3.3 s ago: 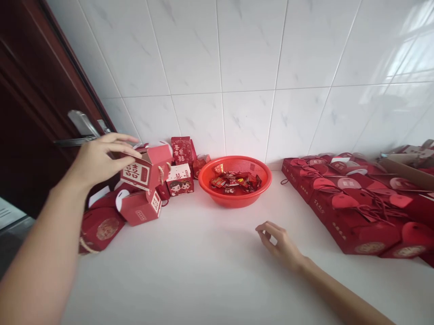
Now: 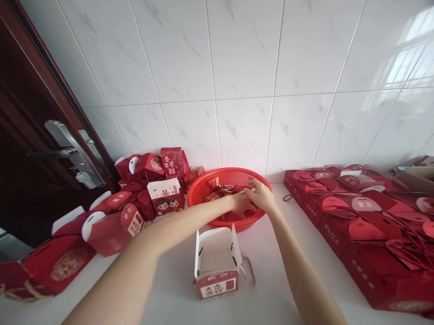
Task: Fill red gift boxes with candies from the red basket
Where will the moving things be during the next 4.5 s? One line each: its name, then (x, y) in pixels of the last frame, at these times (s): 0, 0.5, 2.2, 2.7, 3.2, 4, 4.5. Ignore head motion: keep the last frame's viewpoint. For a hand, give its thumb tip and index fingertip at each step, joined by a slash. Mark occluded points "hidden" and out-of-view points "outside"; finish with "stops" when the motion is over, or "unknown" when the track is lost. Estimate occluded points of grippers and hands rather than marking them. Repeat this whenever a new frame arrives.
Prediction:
left hand: (246, 213)/(250, 213) (226, 183)/(225, 185) (224, 194)/(237, 194) (217, 194)/(229, 195) unknown

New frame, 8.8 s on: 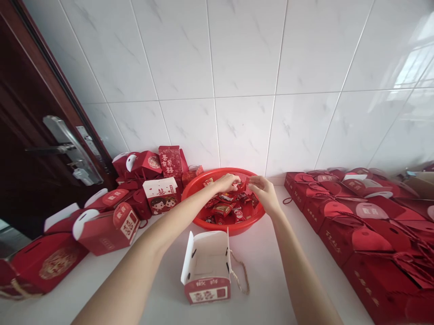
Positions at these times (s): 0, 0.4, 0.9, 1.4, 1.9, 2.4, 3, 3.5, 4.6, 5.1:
bunch of red and gold candy packets: (250, 187) (241, 187) (246, 182) (247, 180) (245, 192) (246, 192) (244, 192) (245, 193) (238, 189) (246, 192)
left hand: (236, 189)/(240, 185) (236, 191)/(238, 181) (240, 183)/(240, 176) (239, 188)/(241, 185) (221, 202)/(228, 195) (211, 209)/(203, 195) (228, 183)/(226, 183) (226, 187)/(225, 186) (229, 182)/(238, 182) (217, 203)/(224, 200)
right hand: (248, 185)/(249, 180) (244, 184)/(244, 184) (249, 178)/(248, 181) (253, 176)/(250, 180) (248, 192)/(243, 191) (246, 191)/(242, 191) (244, 187)/(247, 195) (243, 188)/(246, 195) (239, 183)/(240, 192) (243, 187)/(242, 189)

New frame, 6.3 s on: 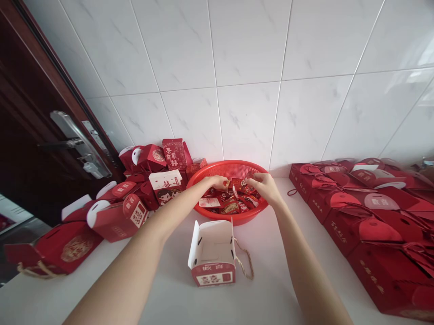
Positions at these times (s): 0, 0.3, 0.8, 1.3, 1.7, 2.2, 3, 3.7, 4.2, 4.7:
bunch of red and gold candy packets: (250, 181) (250, 181) (248, 175) (249, 170) (254, 169) (258, 170) stops
right hand: (246, 180)/(258, 186) (248, 180)/(260, 184) (252, 166)/(254, 180) (249, 174)/(256, 173) (252, 171)/(254, 167) (253, 173)/(255, 170) (252, 175)/(253, 170) (252, 175)/(253, 170) (253, 175)/(254, 172) (255, 169)/(256, 166)

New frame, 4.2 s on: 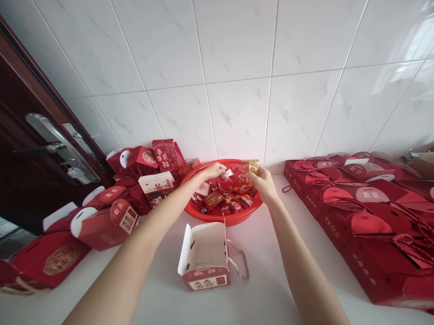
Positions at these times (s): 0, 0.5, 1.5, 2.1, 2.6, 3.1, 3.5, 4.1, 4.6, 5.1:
bunch of red and gold candy packets: (250, 171) (251, 169) (252, 171) (250, 172) (251, 171) (251, 171) (251, 171) (249, 171) (241, 179) (227, 186)
red candy packet with gold emblem: hidden hidden hidden hidden hidden hidden hidden (213, 178) (205, 179) (190, 190)
left hand: (230, 171)/(229, 175) (241, 168)/(243, 163) (200, 214)/(207, 201) (225, 206)/(234, 202) (228, 201)/(231, 199) (231, 205)/(234, 199) (223, 195)/(228, 192) (218, 176)/(217, 173) (207, 168)/(210, 166) (189, 170)/(200, 167)
right hand: (246, 174)/(247, 171) (248, 168)/(249, 165) (245, 166)/(246, 166) (244, 167)/(246, 167) (245, 167)/(246, 167) (244, 167)/(246, 168) (245, 167)/(246, 168) (240, 173)/(241, 168) (231, 175)/(231, 169) (211, 198)/(207, 180)

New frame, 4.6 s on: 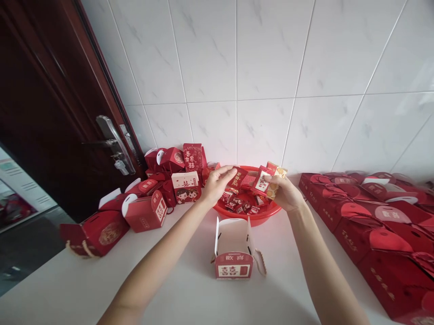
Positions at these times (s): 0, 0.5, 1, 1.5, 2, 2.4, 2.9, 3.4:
red gift box with rope handle: (233, 250) (233, 250) (233, 250) (233, 250) (233, 250) (233, 250) (247, 264) (251, 263)
bunch of red and gold candy packets: (269, 181) (263, 184) (262, 184) (264, 182) (275, 188) (269, 201) (268, 219) (255, 237)
red candy packet with gold emblem: (237, 179) (226, 186) (231, 176) (235, 191) (242, 194) (240, 212) (248, 228) (243, 265)
left hand: (241, 170)/(240, 169) (227, 169)/(232, 168) (234, 181)/(228, 162) (236, 188)/(237, 170) (239, 195)/(240, 177) (223, 230)/(220, 233) (228, 260)/(229, 243) (229, 263)/(254, 240)
right hand: (262, 177)/(259, 173) (250, 192)/(244, 178) (250, 192)/(244, 178) (250, 186)/(250, 175) (260, 191)/(263, 179) (254, 208)/(256, 192) (256, 229)/(249, 211) (253, 245)/(245, 237)

